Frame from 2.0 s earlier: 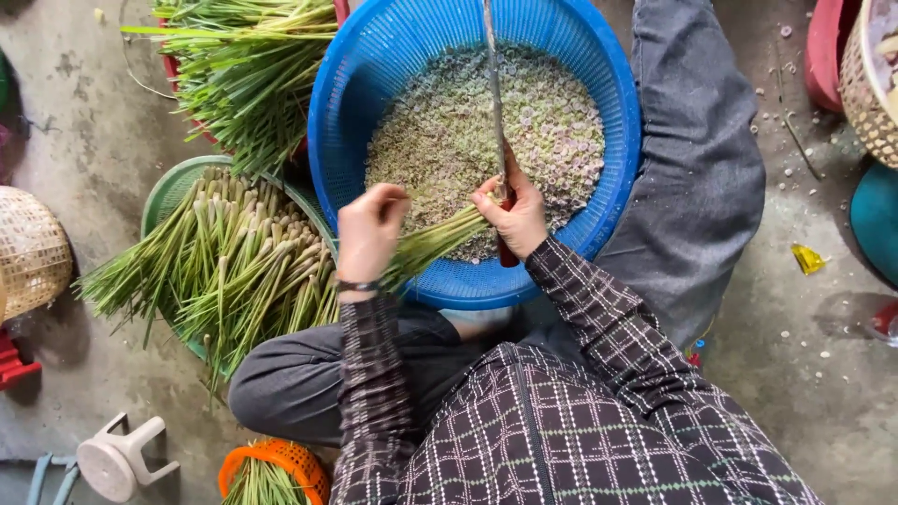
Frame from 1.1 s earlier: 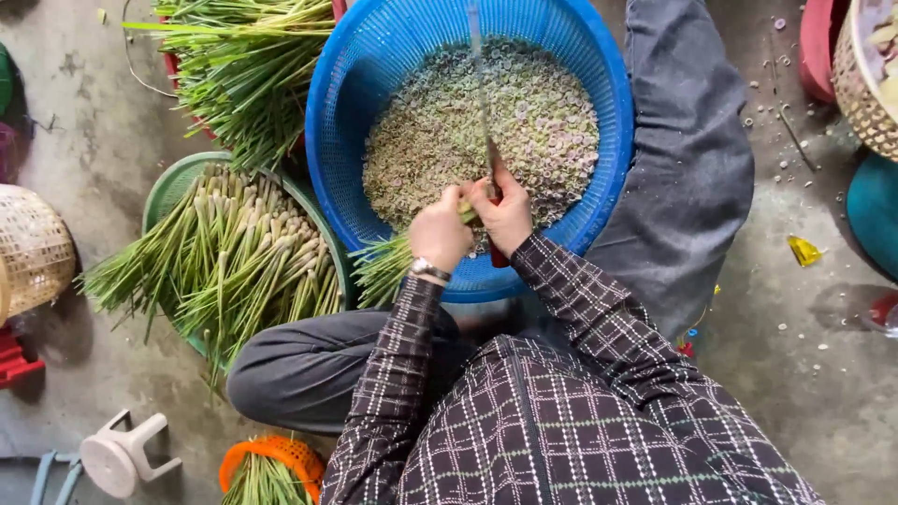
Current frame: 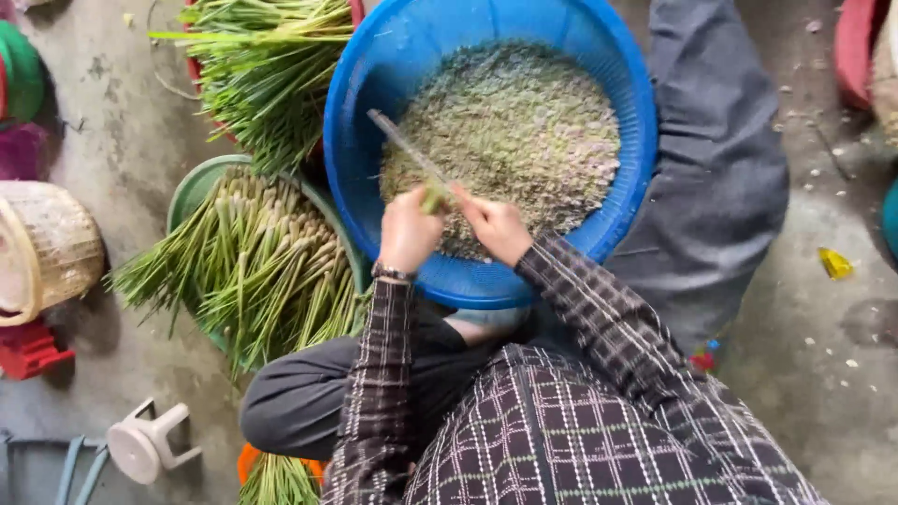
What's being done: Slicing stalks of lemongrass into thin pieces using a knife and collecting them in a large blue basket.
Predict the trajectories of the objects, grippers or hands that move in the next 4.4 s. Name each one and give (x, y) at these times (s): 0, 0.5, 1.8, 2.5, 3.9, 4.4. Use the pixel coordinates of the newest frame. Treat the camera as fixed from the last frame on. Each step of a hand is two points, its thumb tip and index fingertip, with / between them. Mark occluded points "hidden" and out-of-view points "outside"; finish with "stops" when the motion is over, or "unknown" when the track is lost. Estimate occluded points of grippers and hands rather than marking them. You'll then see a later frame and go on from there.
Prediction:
red-handled slicing knife: (427, 166) (430, 165) (425, 187) (408, 175) (422, 162) (425, 141)
bunch of lemongrass stalks: (427, 210) (427, 218) (404, 232) (417, 235) (437, 237) (406, 267)
left hand: (439, 212)/(446, 207) (444, 229)/(446, 218) (418, 222)/(416, 206) (428, 232)/(427, 214) (457, 232)/(453, 235) (462, 254)/(451, 225)
right hand: (464, 205)/(456, 194) (469, 207)/(459, 199) (468, 223)/(459, 208) (452, 210)/(438, 196) (462, 200)/(454, 188) (454, 207)/(453, 167)

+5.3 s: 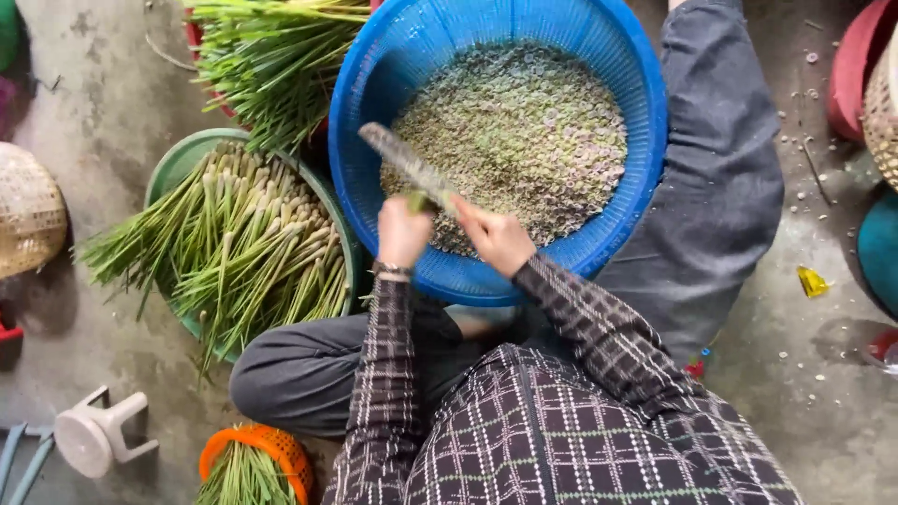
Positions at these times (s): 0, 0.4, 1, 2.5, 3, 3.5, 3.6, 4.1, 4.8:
red-handled slicing knife: (421, 175) (416, 173) (427, 177) (426, 195) (437, 168) (443, 152) (426, 171) (441, 149) (469, 119)
bunch of lemongrass stalks: (414, 210) (408, 210) (400, 202) (405, 254) (413, 230) (437, 203) (400, 204) (437, 197) (453, 235)
left hand: (422, 211)/(430, 206) (423, 208)/(426, 202) (407, 194)/(415, 197) (417, 204)/(425, 204) (430, 186)/(444, 194) (452, 204)/(464, 209) (404, 187)/(412, 188) (452, 196)/(459, 207) (479, 246)/(465, 218)
right hand: (464, 216)/(450, 199) (467, 219)/(454, 208) (473, 223)/(466, 214) (468, 229)/(457, 208) (478, 213)/(467, 199) (481, 196)/(470, 184) (474, 222)/(464, 209) (486, 191)/(469, 174) (458, 206)/(482, 152)

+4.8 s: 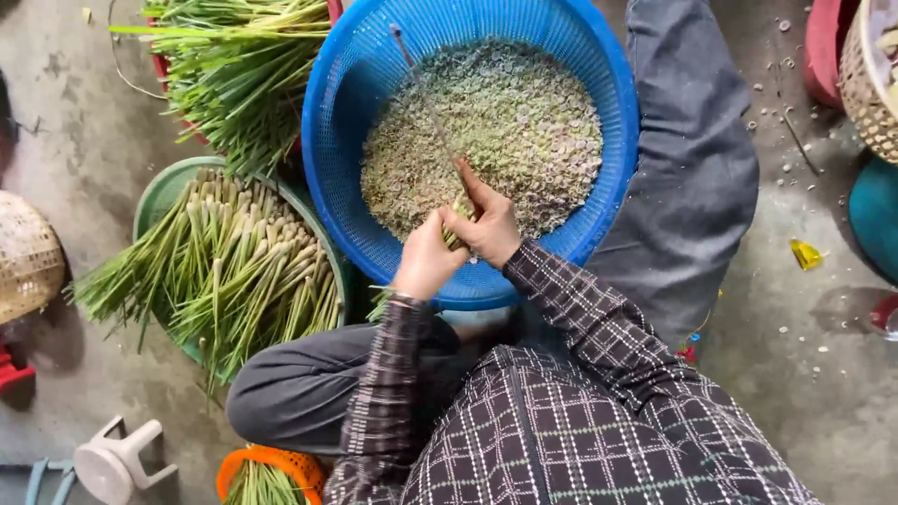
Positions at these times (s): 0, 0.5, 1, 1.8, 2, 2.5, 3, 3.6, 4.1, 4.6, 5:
red-handled slicing knife: (441, 126) (437, 155) (406, 185) (410, 193) (422, 166) (415, 201) (414, 187) (404, 175) (392, 168) (410, 175) (429, 158)
bunch of lemongrass stalks: (439, 241) (397, 210) (386, 234) (376, 236) (422, 229) (399, 217) (407, 214) (419, 222) (427, 227) (413, 223) (411, 223)
left hand: (466, 250)/(450, 223) (413, 209)/(408, 188) (403, 212)/(405, 195) (385, 208)/(391, 204) (441, 215)/(440, 211) (417, 222)/(424, 219) (420, 211)/(424, 210) (434, 229)/(440, 226) (436, 234)/(441, 232) (426, 220)/(424, 216) (435, 212)/(440, 215)
right hand: (440, 212)/(457, 157) (476, 205)/(465, 182) (457, 230)/(444, 219) (460, 237)/(451, 229) (461, 205)/(453, 191) (463, 225)/(451, 216) (461, 226)/(450, 209) (451, 216)/(439, 207) (436, 204)/(435, 226) (463, 219)/(450, 200) (464, 219)/(464, 187)

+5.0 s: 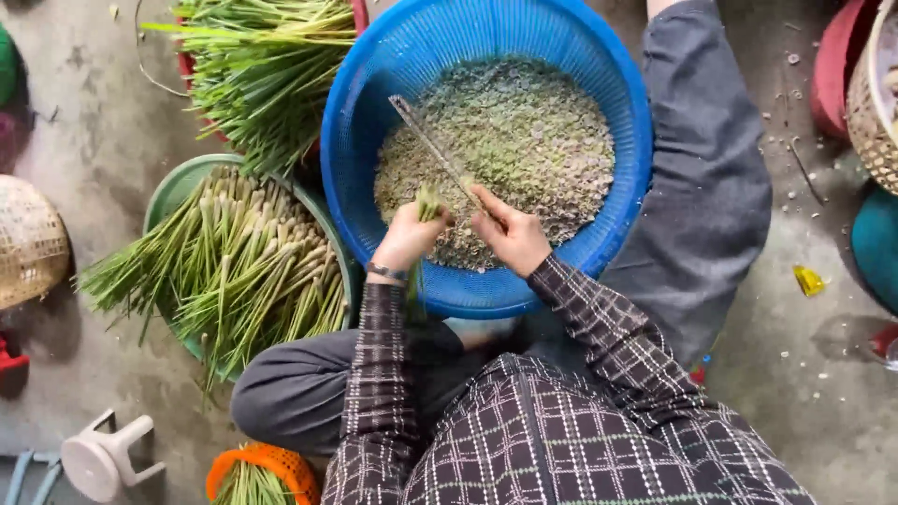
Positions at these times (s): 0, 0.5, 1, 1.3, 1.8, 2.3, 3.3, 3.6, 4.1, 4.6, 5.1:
red-handled slicing knife: (445, 161) (448, 135) (436, 185) (440, 172) (431, 175) (435, 191) (431, 183) (499, 152) (495, 190) (522, 189) (527, 177)
bunch of lemongrass stalks: (421, 224) (440, 252) (419, 220) (437, 227) (414, 242) (403, 231) (428, 229) (368, 194) (252, 16) hidden hidden
left hand: (446, 215)/(450, 218) (466, 250)/(458, 236) (431, 216)/(428, 202) (450, 224)/(455, 212) (433, 229)/(436, 224) (420, 216)/(422, 206) (446, 226)/(454, 220) (419, 175)/(410, 158) (344, 21)/outside (277, 125)/(268, 137) (328, 281)/(268, 257)
right hand: (475, 223)/(477, 192) (460, 206)/(474, 160) (479, 226)/(469, 209) (478, 218)/(469, 201) (473, 222)/(466, 203) (470, 241)/(463, 225) (476, 224)/(474, 232) (518, 203)/(511, 188) (523, 229)/(517, 203) (538, 239)/(536, 211) (676, 214)/(682, 192)

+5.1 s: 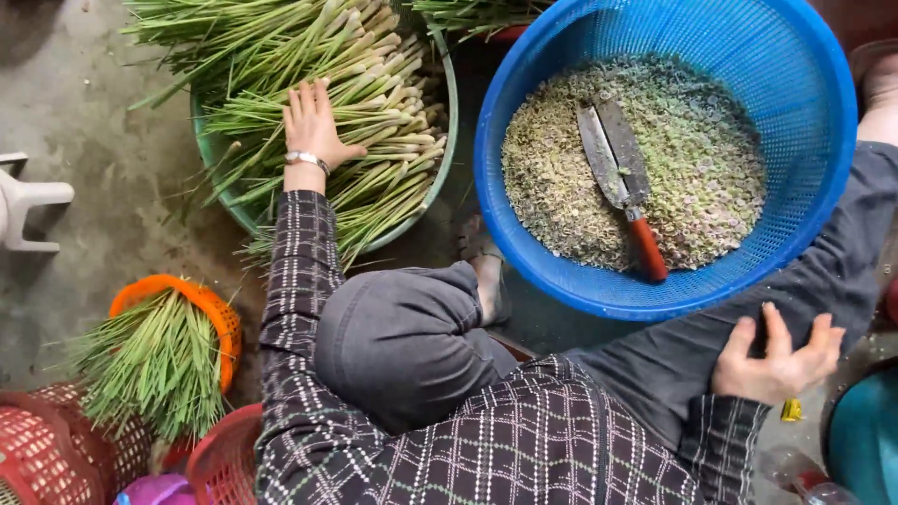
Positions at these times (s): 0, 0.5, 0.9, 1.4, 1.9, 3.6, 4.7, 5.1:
bunch of lemongrass stalks with pale bulbs: (320, 140) (319, 164) (343, 130) (165, 186) (153, 229) (556, 240) (526, 239) (537, 251)
left hand: (366, 151)/(318, 80) (378, 157)/(363, 126) (353, 146)/(345, 125) (225, 127)/(208, 126) (206, 221)/(211, 219) (607, 273)/(632, 269) (581, 256)/(599, 240) (566, 255)/(584, 233)
right hand: (746, 322)/(768, 309) (752, 306)/(765, 299) (755, 308)/(768, 303) (760, 312)/(774, 305) (755, 305)/(767, 296) (683, 297)/(702, 263) (744, 290)/(765, 248) (660, 276)/(666, 248)

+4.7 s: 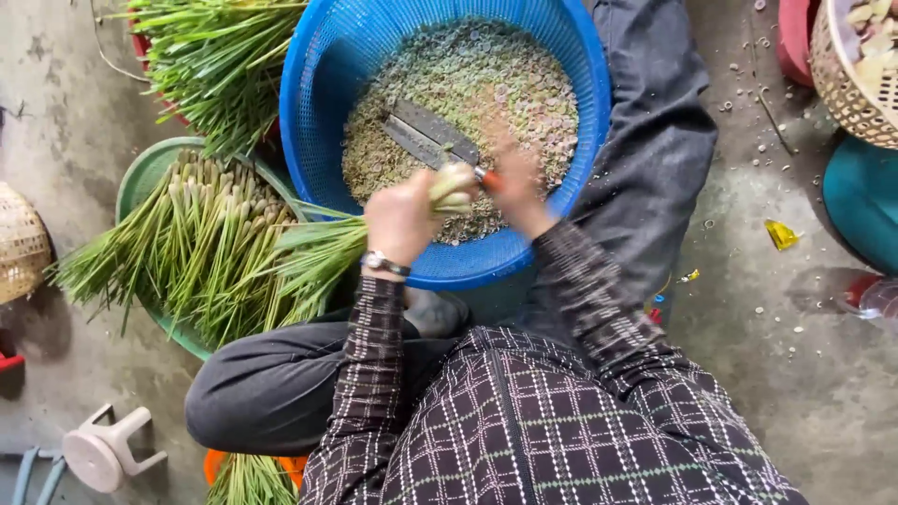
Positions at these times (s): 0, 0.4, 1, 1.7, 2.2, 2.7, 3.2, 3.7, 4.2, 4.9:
red-handled slicing knife: (449, 147) (449, 147) (449, 147) (443, 145) (443, 151) (390, 183) (399, 148) (389, 155) (381, 159) (373, 177)
bunch of lemongrass stalks with pale bulbs: (368, 227) (371, 231) (374, 240) (324, 235) (317, 237) (338, 249) (350, 230) (347, 244) (350, 239) (337, 241)
left hand: (429, 207)/(423, 187) (430, 213)/(423, 189) (437, 200)/(426, 197) (384, 198)/(378, 176) (380, 195)/(370, 182) (380, 192)/(378, 179) (385, 185)/(383, 175) (382, 185)/(378, 182) (383, 194)/(382, 183) (367, 188)/(364, 177)
right hand: (502, 143)/(488, 102) (450, 181)/(443, 157) (424, 194)/(431, 179) (453, 178)/(464, 156) (478, 195)/(474, 164) (444, 224)/(429, 203) (443, 198)/(428, 178) (433, 201)/(420, 184) (430, 206)/(419, 188) (427, 208)/(411, 193)

